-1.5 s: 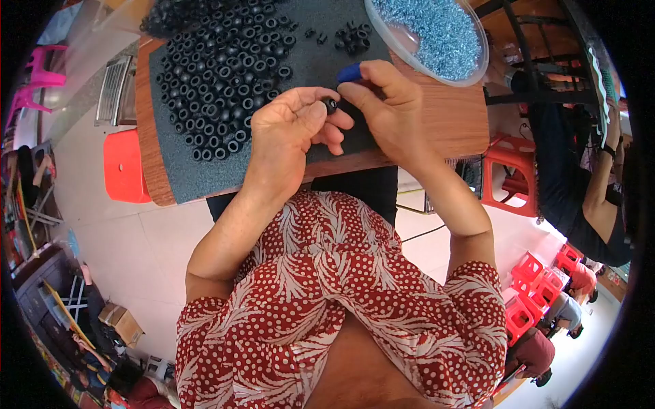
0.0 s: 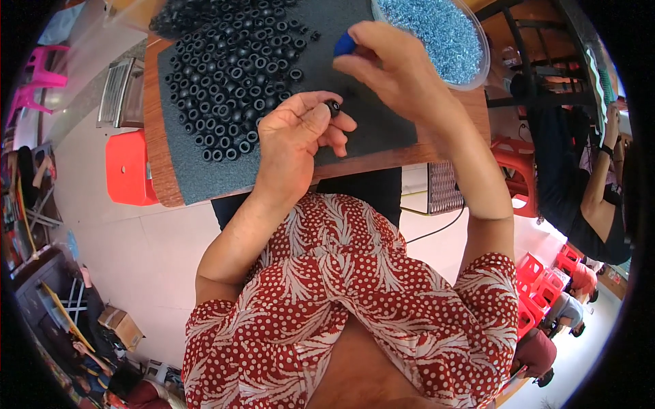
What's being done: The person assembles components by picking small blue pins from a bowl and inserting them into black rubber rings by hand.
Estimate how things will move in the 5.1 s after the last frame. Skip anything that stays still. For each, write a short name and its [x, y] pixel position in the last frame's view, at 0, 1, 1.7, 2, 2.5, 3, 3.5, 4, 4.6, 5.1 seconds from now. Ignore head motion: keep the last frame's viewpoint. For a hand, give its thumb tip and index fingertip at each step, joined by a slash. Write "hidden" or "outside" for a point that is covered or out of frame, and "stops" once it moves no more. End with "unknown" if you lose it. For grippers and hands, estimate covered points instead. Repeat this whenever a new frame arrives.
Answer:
black rubber ring: [332, 107] [353, 116] [351, 119] [354, 118] [354, 118] [353, 119] [361, 123] hidden hidden [358, 132]
left hand: [323, 104]/[338, 100] [346, 111]/[357, 108] [347, 116]/[357, 113] [349, 116]/[359, 112] [351, 114]/[363, 110] [351, 117]/[359, 112] [358, 120]/[363, 122] [357, 111]/[362, 114] [356, 116]/[363, 121] [350, 126]/[361, 136]
right hand: [348, 62]/[365, 54] [376, 118]/[380, 103] [372, 123]/[375, 106] [372, 122]/[373, 104] [372, 123]/[377, 106] [374, 124]/[381, 108] [373, 130]/[384, 113] [357, 135]/[374, 122] [353, 137]/[376, 130] [350, 144]/[375, 139]

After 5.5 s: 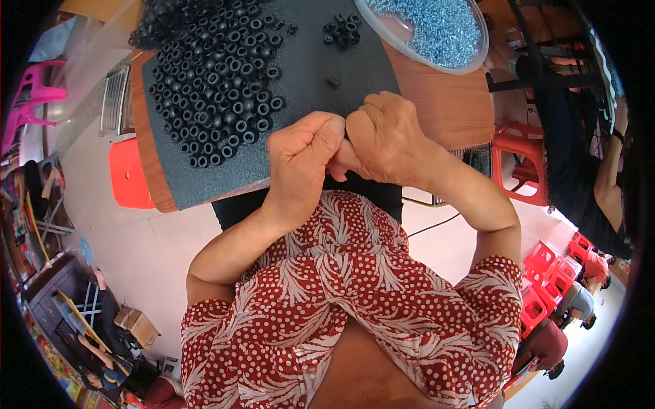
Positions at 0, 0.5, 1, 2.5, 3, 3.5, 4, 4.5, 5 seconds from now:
black rubber ring: hidden hidden hidden [305, 78] [306, 91] [323, 120] [336, 130] [337, 128] [338, 125]
left hand: [337, 121]/[352, 131] [281, 52]/[283, 42] [256, 20]/[269, 4] [303, 77]/[294, 49] [313, 101]/[299, 70] [325, 127]/[324, 110] [338, 136]/[337, 120] [338, 133]/[340, 118] [338, 129]/[340, 116]
right hand: [341, 144]/[365, 139] [389, 14]/[412, 14] unknown

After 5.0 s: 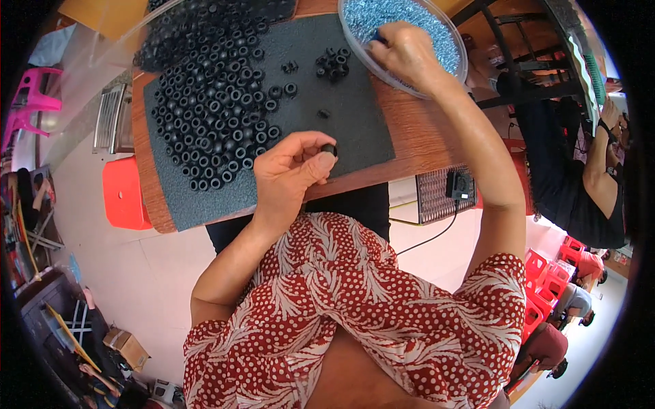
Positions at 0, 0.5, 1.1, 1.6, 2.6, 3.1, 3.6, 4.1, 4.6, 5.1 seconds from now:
black rubber ring: [329, 150] [321, 139] [320, 143] [318, 143] [314, 132] [319, 135] stops
small black plastic insert: [323, 113] [323, 113] [323, 113] [323, 113] [328, 126] [330, 134] [334, 134] [335, 134] [334, 135] hidden
small blue pin: hidden [332, 139] [321, 143] [322, 144] [319, 132] hidden hidden hidden hidden hidden
left hand: [329, 154]/[330, 142] [323, 146]/[324, 129] [320, 146]/[325, 133] [315, 144]/[322, 136] [311, 134]/[318, 125] [317, 137]/[322, 126] [312, 131]/[327, 125] [326, 139]/[326, 125] stops
right hand: [374, 41]/[387, 41] [341, 144]/[354, 149] [330, 137]/[354, 145] [338, 134]/[358, 144] [342, 135]/[356, 124] [343, 132]/[346, 133] [346, 129]/[347, 129] [348, 125]/[346, 129] [344, 134]/[348, 137] [338, 133]/[347, 129]

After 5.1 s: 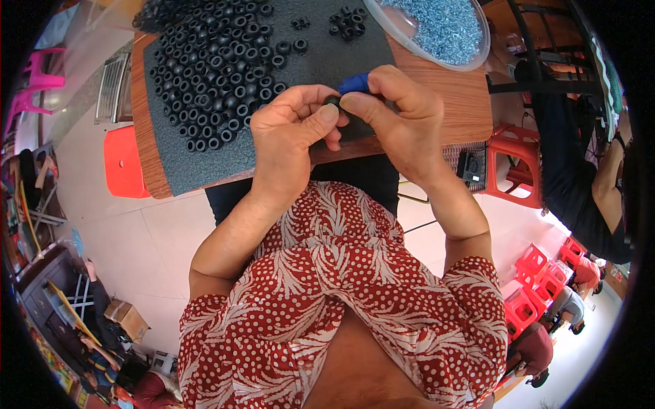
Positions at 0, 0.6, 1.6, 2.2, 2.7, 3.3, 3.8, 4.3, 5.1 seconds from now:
black rubber ring: [333, 103] [338, 100] [343, 102] [340, 108] [340, 108] [340, 109] [340, 113] [338, 124] hidden
left hand: [333, 105]/[337, 94] [336, 99]/[341, 91] [333, 93]/[340, 98] [328, 93]/[342, 92] [334, 96]/[344, 104] [329, 103]/[337, 104] [323, 108]/[340, 114] [326, 119]/[342, 122] [272, 67]/[273, 53]
right hand: [350, 102]/[360, 98] [351, 97]/[356, 95] [346, 123]/[361, 108] [339, 113]/[362, 107] [338, 119]/[359, 111] [333, 122]/[355, 111] [341, 122]/[365, 117] [339, 136]/[360, 130] outside

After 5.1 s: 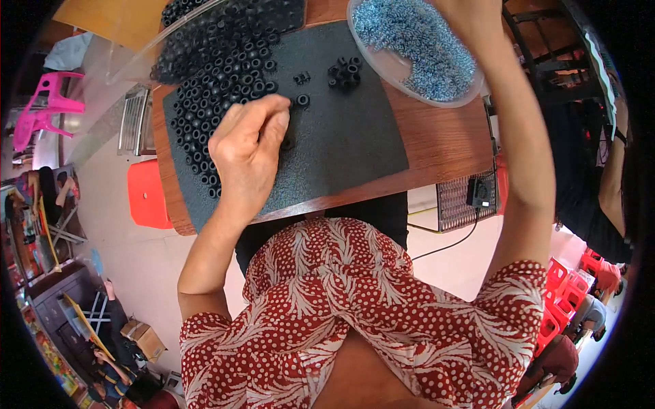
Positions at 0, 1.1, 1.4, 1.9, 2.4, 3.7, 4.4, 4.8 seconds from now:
black rubber ring: [303, 100] [341, 120] [341, 135] [345, 149] [345, 151] hidden [342, 153] [343, 153]
left hand: [284, 117]/[283, 104] [333, 118]/[338, 98] [339, 133]/[342, 119] [347, 151]/[350, 138] [348, 155]/[349, 141] unknown
right hand: outside [355, 132]/[363, 115] [354, 148]/[362, 130] [400, 57]/[403, 55] [396, 50]/[403, 48] [392, 55]/[403, 56] [398, 59]/[409, 59] [412, 56]/[412, 53]

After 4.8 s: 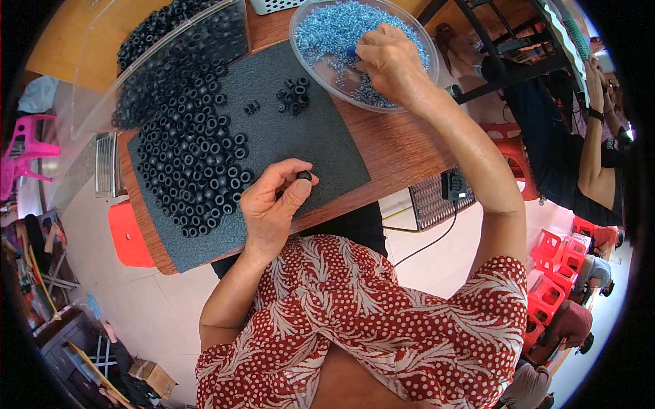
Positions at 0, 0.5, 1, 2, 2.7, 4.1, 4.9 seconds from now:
black rubber ring: [304, 176] [302, 176] hidden hidden hidden [295, 157] [299, 156]
left hand: [310, 183]/[306, 165] [307, 181]/[305, 166] [293, 157]/[295, 143] [276, 136]/[280, 127] [288, 127]/[287, 120] [302, 157]/[294, 147] [304, 156]/[298, 146]
right hand: [363, 64]/[363, 61] [362, 69]/[349, 43] [331, 184]/[327, 123] [305, 192]/[297, 140] [321, 174]/[323, 142] [345, 87]/[349, 84] [317, 93]/[328, 89]

